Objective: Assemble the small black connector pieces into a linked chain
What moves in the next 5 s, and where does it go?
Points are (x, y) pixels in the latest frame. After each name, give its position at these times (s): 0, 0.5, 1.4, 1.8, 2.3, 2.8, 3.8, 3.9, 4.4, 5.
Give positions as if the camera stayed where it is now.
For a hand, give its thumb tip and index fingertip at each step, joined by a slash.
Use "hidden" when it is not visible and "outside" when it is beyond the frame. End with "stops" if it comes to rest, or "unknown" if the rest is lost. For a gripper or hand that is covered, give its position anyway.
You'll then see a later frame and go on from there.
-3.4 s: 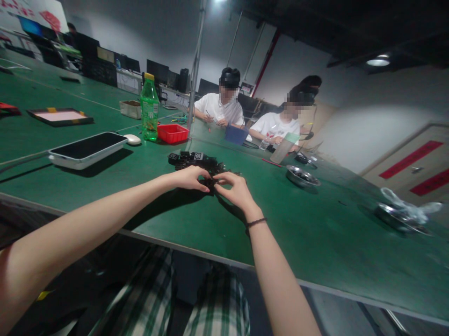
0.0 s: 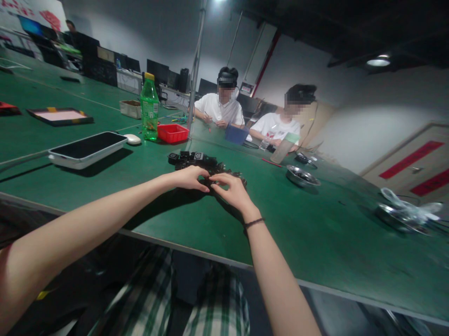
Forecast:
right hand: (212, 185)/(207, 181) (212, 185)/(207, 181) (213, 184)/(206, 181) (214, 183)/(206, 181) (213, 184)/(206, 182) (213, 184)/(208, 180) (223, 182)/(214, 178) (225, 180)/(215, 177) (237, 176)/(229, 170) (244, 175)/(237, 170)

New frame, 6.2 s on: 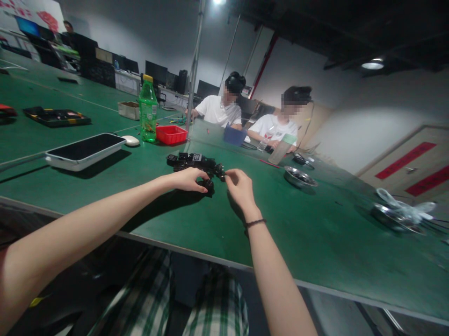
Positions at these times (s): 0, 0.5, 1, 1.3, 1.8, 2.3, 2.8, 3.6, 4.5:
black connector block: (208, 188) (208, 188) (208, 188) (209, 188) (214, 189) (221, 192) (227, 194) (235, 198) (239, 197)
left hand: (207, 191)/(208, 181) (206, 191)/(209, 182) (207, 192)/(209, 183) (208, 193)/(209, 183) (207, 193)/(209, 183) (207, 193)/(209, 184) (207, 193)/(208, 184) (207, 193)/(209, 184) (198, 166)/(202, 163)
right hand: (228, 177)/(224, 174) (210, 186)/(208, 183) (210, 186)/(209, 185) (212, 186)/(212, 185) (216, 187)/(217, 178) (224, 189)/(222, 179) (229, 192)/(227, 179) (236, 196)/(236, 184) (239, 194)/(242, 185)

